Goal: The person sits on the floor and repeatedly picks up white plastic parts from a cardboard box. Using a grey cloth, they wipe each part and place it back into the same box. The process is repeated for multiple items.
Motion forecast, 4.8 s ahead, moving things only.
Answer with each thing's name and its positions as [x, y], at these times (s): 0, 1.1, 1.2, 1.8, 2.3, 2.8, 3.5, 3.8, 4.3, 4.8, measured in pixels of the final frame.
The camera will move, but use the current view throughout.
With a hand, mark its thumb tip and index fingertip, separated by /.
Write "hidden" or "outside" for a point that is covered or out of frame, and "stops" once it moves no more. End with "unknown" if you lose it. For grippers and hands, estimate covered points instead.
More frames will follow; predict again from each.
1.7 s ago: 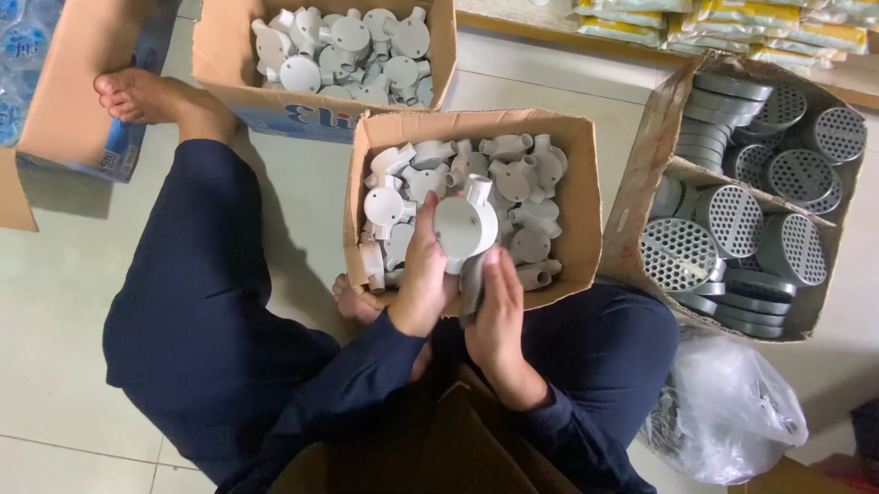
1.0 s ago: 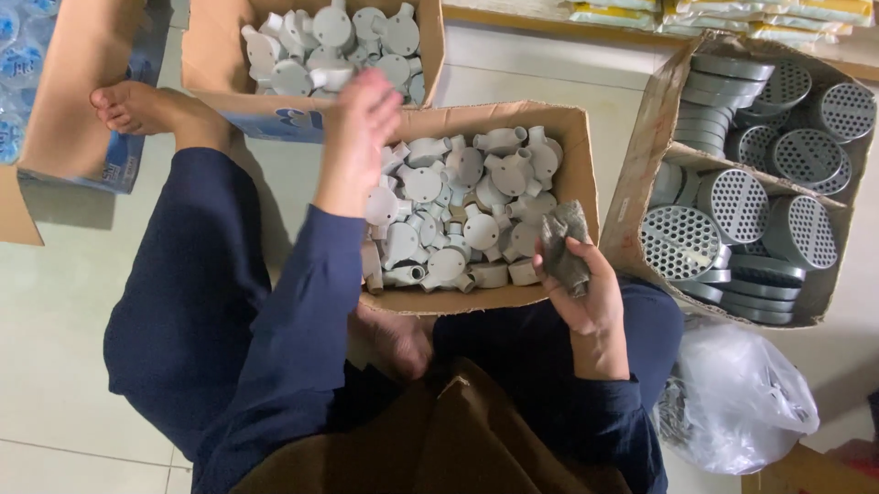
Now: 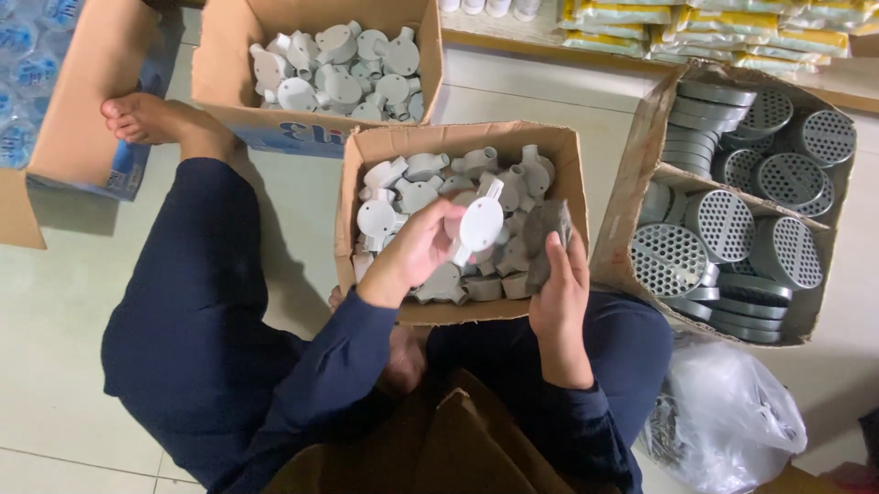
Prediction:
grey cloth: [545, 240] [444, 248] [446, 259] [472, 208] [502, 226] [502, 249] [448, 237] [464, 228] [487, 257] [501, 231]
white plastic junction box: [479, 224] [460, 227] [449, 226] [455, 242] [458, 247] [469, 214] [447, 227] [451, 241] [450, 230] [471, 238]
left hand: [467, 207]/[478, 194] [435, 204]/[451, 207] [425, 200]/[452, 204] [444, 216]/[459, 212] [430, 216]/[455, 203] [444, 205]/[448, 190] [444, 206]/[466, 190] [453, 212]/[465, 200] [420, 204]/[461, 192] [484, 258]/[487, 226]
right hand: [558, 238]/[560, 215] [426, 287]/[423, 250] [445, 286]/[434, 262] [478, 229]/[476, 179] [528, 211]/[509, 201] [472, 248]/[511, 207] [427, 274]/[429, 227] [459, 250]/[469, 199] [484, 284]/[483, 246] [505, 240]/[492, 207]

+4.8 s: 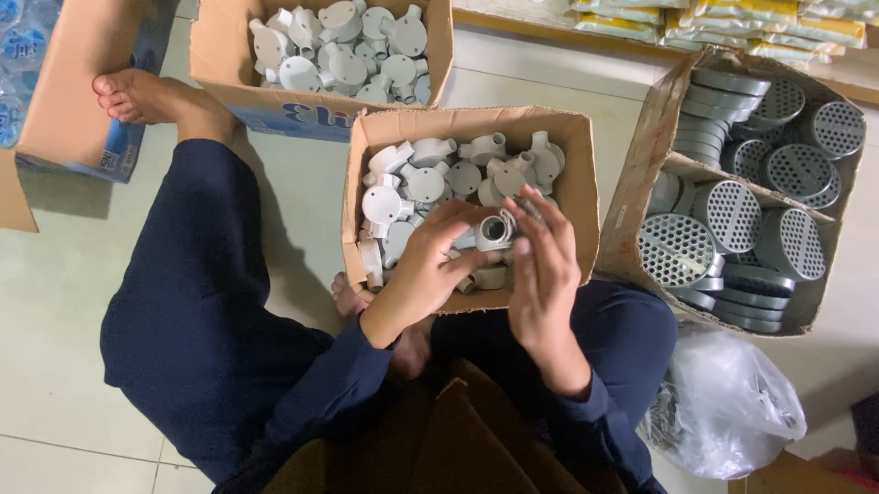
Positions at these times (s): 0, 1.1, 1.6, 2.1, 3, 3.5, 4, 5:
grey cloth: [516, 226] [546, 245] [531, 235] [491, 257] [457, 261] [503, 254] [550, 220] [550, 262]
white plastic junction box: [486, 233] [493, 204] [464, 223] [441, 192] [456, 216] [464, 227] [463, 213] [368, 38]
left hand: [496, 253]/[499, 220] [480, 218]/[476, 200] [448, 207]/[463, 189] [432, 194]/[422, 159] [471, 227]/[442, 205] [483, 234]/[453, 217] [472, 233]/[443, 203] [443, 197]/[420, 172]
right hand: [521, 236]/[506, 201] [526, 234]/[543, 213] [533, 238]/[536, 203] [486, 265]/[473, 259] [450, 282]/[436, 260] [495, 277]/[493, 230] [544, 229]/[536, 205] [570, 243]/[557, 229]

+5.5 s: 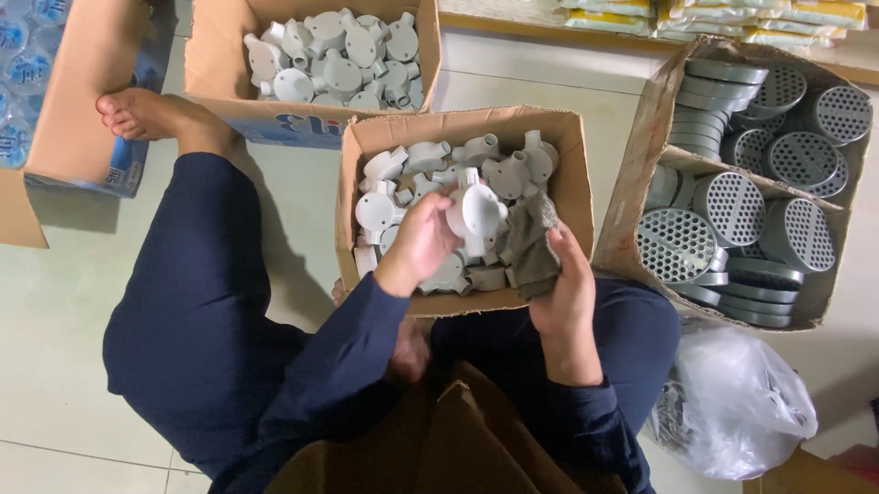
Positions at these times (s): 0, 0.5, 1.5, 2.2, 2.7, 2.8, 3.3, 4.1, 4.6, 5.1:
grey cloth: [532, 247] [475, 208] [524, 225] [465, 207] [489, 202] [486, 204] [484, 253] [517, 232] [465, 222] [518, 242]
white plastic junction box: [475, 214] [461, 243] [442, 218] [450, 243] [459, 242] [456, 240] [446, 227] [459, 220] [451, 230] [434, 207]
left hand: [455, 198]/[472, 184] [450, 203]/[469, 190] [400, 185]/[443, 179] [425, 216]/[458, 205] [421, 205]/[464, 195] [422, 206]/[457, 194] [394, 200]/[439, 186] [423, 206]/[451, 172] [451, 215]/[467, 184] [406, 198]/[430, 171]
right hand: [552, 231]/[544, 208] [477, 227]/[479, 183] [526, 235]/[546, 199] [460, 236]/[462, 189] [487, 222]/[488, 175] [475, 236]/[485, 187] [491, 250]/[492, 212] [517, 240]/[518, 208] [459, 253]/[466, 203] [577, 207]/[522, 198]

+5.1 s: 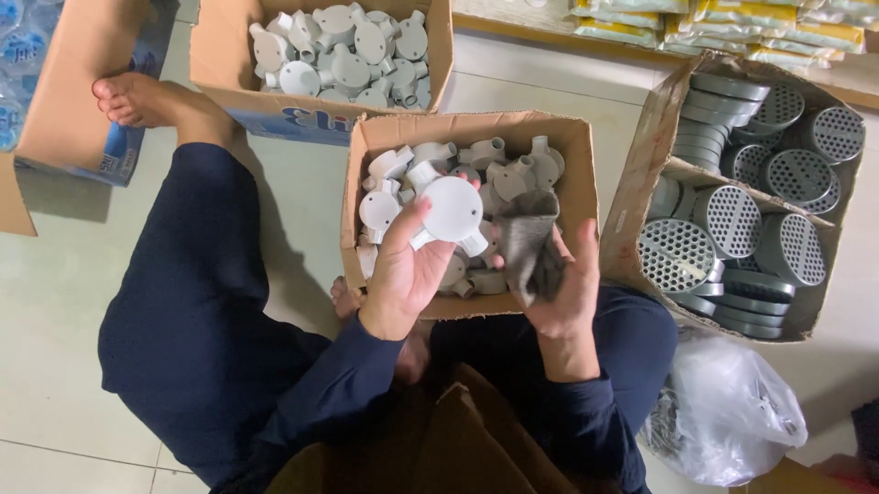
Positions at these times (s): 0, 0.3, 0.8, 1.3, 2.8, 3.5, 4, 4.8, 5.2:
grey cloth: [530, 247] [570, 246] [496, 219] [505, 223] [521, 231] [510, 255] [525, 237] [524, 214] [504, 255]
white plastic junction box: [449, 209] [446, 203] [468, 238] [466, 242] [476, 233] [467, 211] [480, 235] [484, 230] [483, 224]
left hand: [422, 199]/[446, 172] [446, 200]/[437, 171] [494, 240]/[478, 217] [481, 232]/[473, 229] [468, 242]/[472, 217] [472, 232]/[436, 203] [501, 246]/[487, 227] [500, 246]/[485, 223] [499, 243]/[480, 216]
right hand: [592, 214]/[536, 203] [614, 224]/[544, 214] [485, 253]/[476, 206] [480, 262]/[474, 219] [510, 243]/[525, 200] [509, 245]/[508, 213] [491, 264]/[489, 230] [516, 248]/[518, 195] [535, 222]/[517, 205]

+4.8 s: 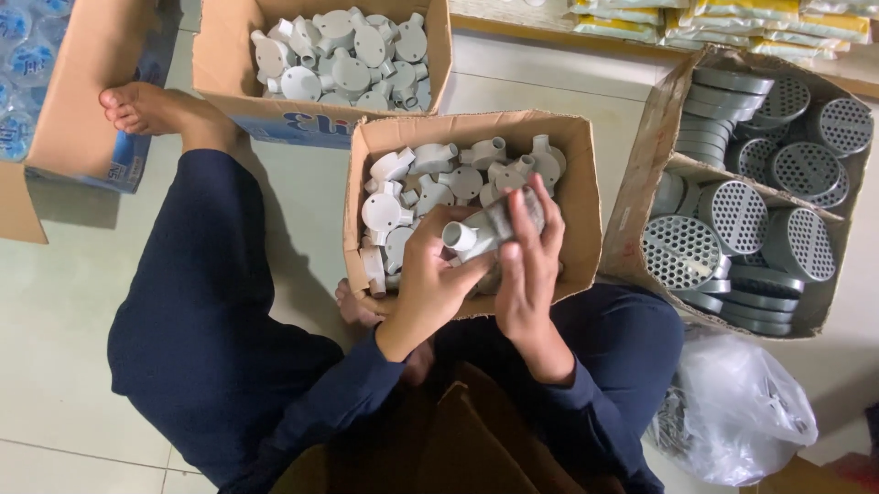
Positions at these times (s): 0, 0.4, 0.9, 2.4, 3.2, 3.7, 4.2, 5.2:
grey cloth: [519, 214] [502, 255] [510, 279] [494, 239] [513, 222] [511, 241] [544, 247] [480, 229]
white plastic junction box: [481, 231] [479, 224] [466, 227] [465, 217] [474, 227] [460, 220] stops
left hand: [497, 246]/[481, 223] [495, 243]/[476, 217] [485, 255]/[475, 212] [444, 203]/[464, 195] [472, 247]/[469, 206] [469, 243]/[454, 205] [455, 232]/[436, 192] [469, 222]/[458, 204]
right hand: [512, 248]/[513, 195] [532, 222]/[514, 205] [509, 225]/[488, 220] [478, 255]/[493, 221] [515, 239]/[507, 197] [539, 223]/[529, 201] [603, 216]/[592, 184] [474, 252]/[473, 219]

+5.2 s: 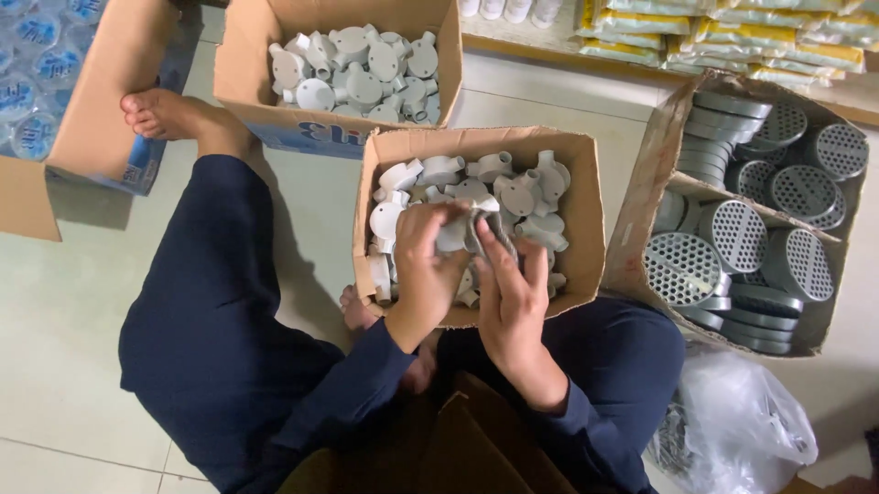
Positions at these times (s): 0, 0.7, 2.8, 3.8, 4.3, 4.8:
grey cloth: [489, 236] [512, 257] [558, 238] [459, 294] [476, 272] [475, 250]
white plastic junction box: [463, 226] [343, 71] stops
white plastic junction box: [441, 170] [441, 170] [468, 242] [460, 236] [472, 247] [457, 235]
left hand: [478, 229]/[468, 212] [495, 231]/[477, 203] [462, 215]/[457, 204] [420, 198]/[465, 209] [430, 202]/[475, 216] [441, 209]/[453, 212]
right hand: [482, 259]/[482, 226] [542, 245]/[540, 231] [520, 256]/[533, 231] [450, 304]/[449, 278] [499, 291]/[484, 253] [466, 263]/[472, 215]

